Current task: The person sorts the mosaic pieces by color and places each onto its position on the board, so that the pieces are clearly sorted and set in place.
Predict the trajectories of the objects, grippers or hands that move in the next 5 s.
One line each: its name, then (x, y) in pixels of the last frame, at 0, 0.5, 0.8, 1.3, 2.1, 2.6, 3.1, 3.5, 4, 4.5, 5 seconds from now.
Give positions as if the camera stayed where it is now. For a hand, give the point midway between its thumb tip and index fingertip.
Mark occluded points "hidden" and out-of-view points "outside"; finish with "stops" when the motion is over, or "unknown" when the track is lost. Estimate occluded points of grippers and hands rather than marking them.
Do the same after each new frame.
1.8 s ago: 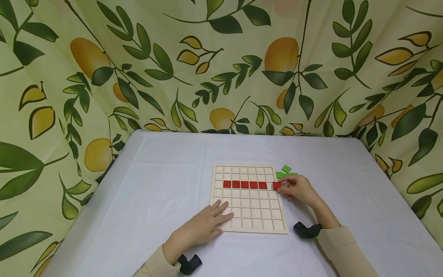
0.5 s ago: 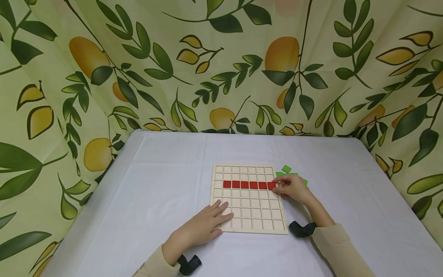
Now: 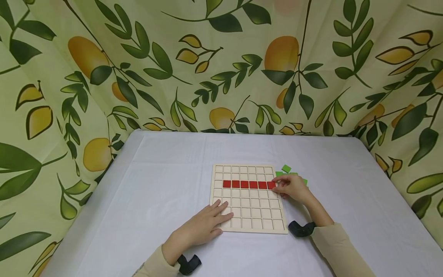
right hand: (276, 187) (276, 187) (276, 187) (277, 187) (285, 186) (290, 187) (297, 188) (304, 191) (311, 192) stops

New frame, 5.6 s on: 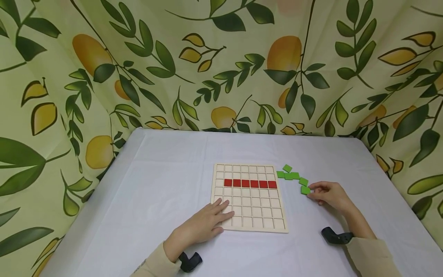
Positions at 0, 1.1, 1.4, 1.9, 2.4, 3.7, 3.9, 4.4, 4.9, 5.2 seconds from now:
green square mosaic tile: (305, 190) (296, 189) (293, 190) (288, 190) (281, 191) (268, 193) (267, 193) (262, 193) (256, 194) (253, 194)
right hand: (313, 194) (303, 193) (299, 193) (295, 193) (288, 194) (274, 196) (273, 195) (267, 196) (262, 197) (259, 198)

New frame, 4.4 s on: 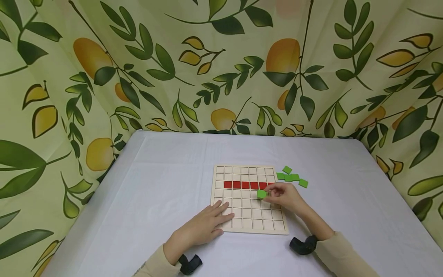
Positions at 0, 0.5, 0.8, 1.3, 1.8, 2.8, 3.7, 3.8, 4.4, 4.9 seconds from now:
green square mosaic tile: (262, 195) (256, 195) (253, 195) (246, 195) (242, 196) (233, 194) (228, 193) stops
right hand: (267, 197) (262, 199) (259, 200) (251, 200) (246, 200) (238, 198) (232, 196) stops

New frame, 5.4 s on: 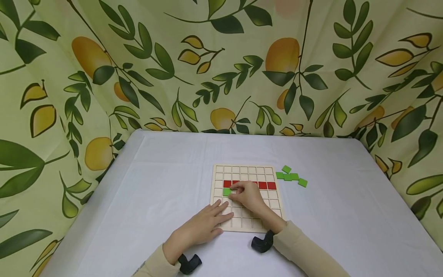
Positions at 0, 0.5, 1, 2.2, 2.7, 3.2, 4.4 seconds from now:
right hand: (231, 195) (237, 193) (250, 191) (280, 188) (290, 186) (300, 184) (309, 185)

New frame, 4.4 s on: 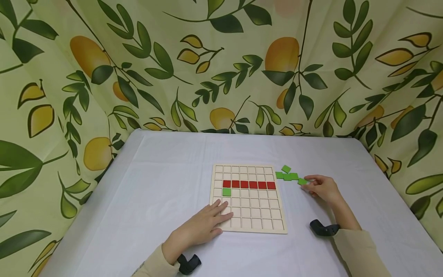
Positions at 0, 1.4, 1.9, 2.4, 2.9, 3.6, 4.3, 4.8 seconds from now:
green square mosaic tile: (302, 182) (302, 182) (301, 182) (298, 184) (293, 183) (289, 184) (286, 186) (281, 187)
right hand: (308, 185) (309, 186) (309, 186) (305, 187) (301, 187) (296, 187) (292, 189) (285, 190)

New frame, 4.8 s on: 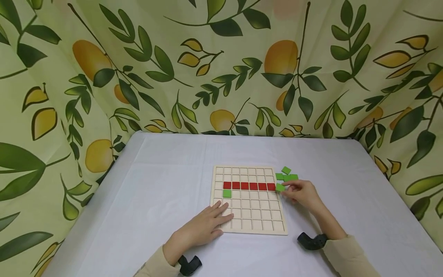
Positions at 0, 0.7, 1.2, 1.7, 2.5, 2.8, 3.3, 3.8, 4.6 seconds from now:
green square mosaic tile: (280, 188) (268, 186) (264, 187) (259, 189) (252, 192) (249, 193) (244, 193) (241, 193) (237, 193)
right hand: (285, 191) (273, 190) (269, 190) (263, 192) (256, 197) (253, 197) (248, 197) (244, 197) (239, 196)

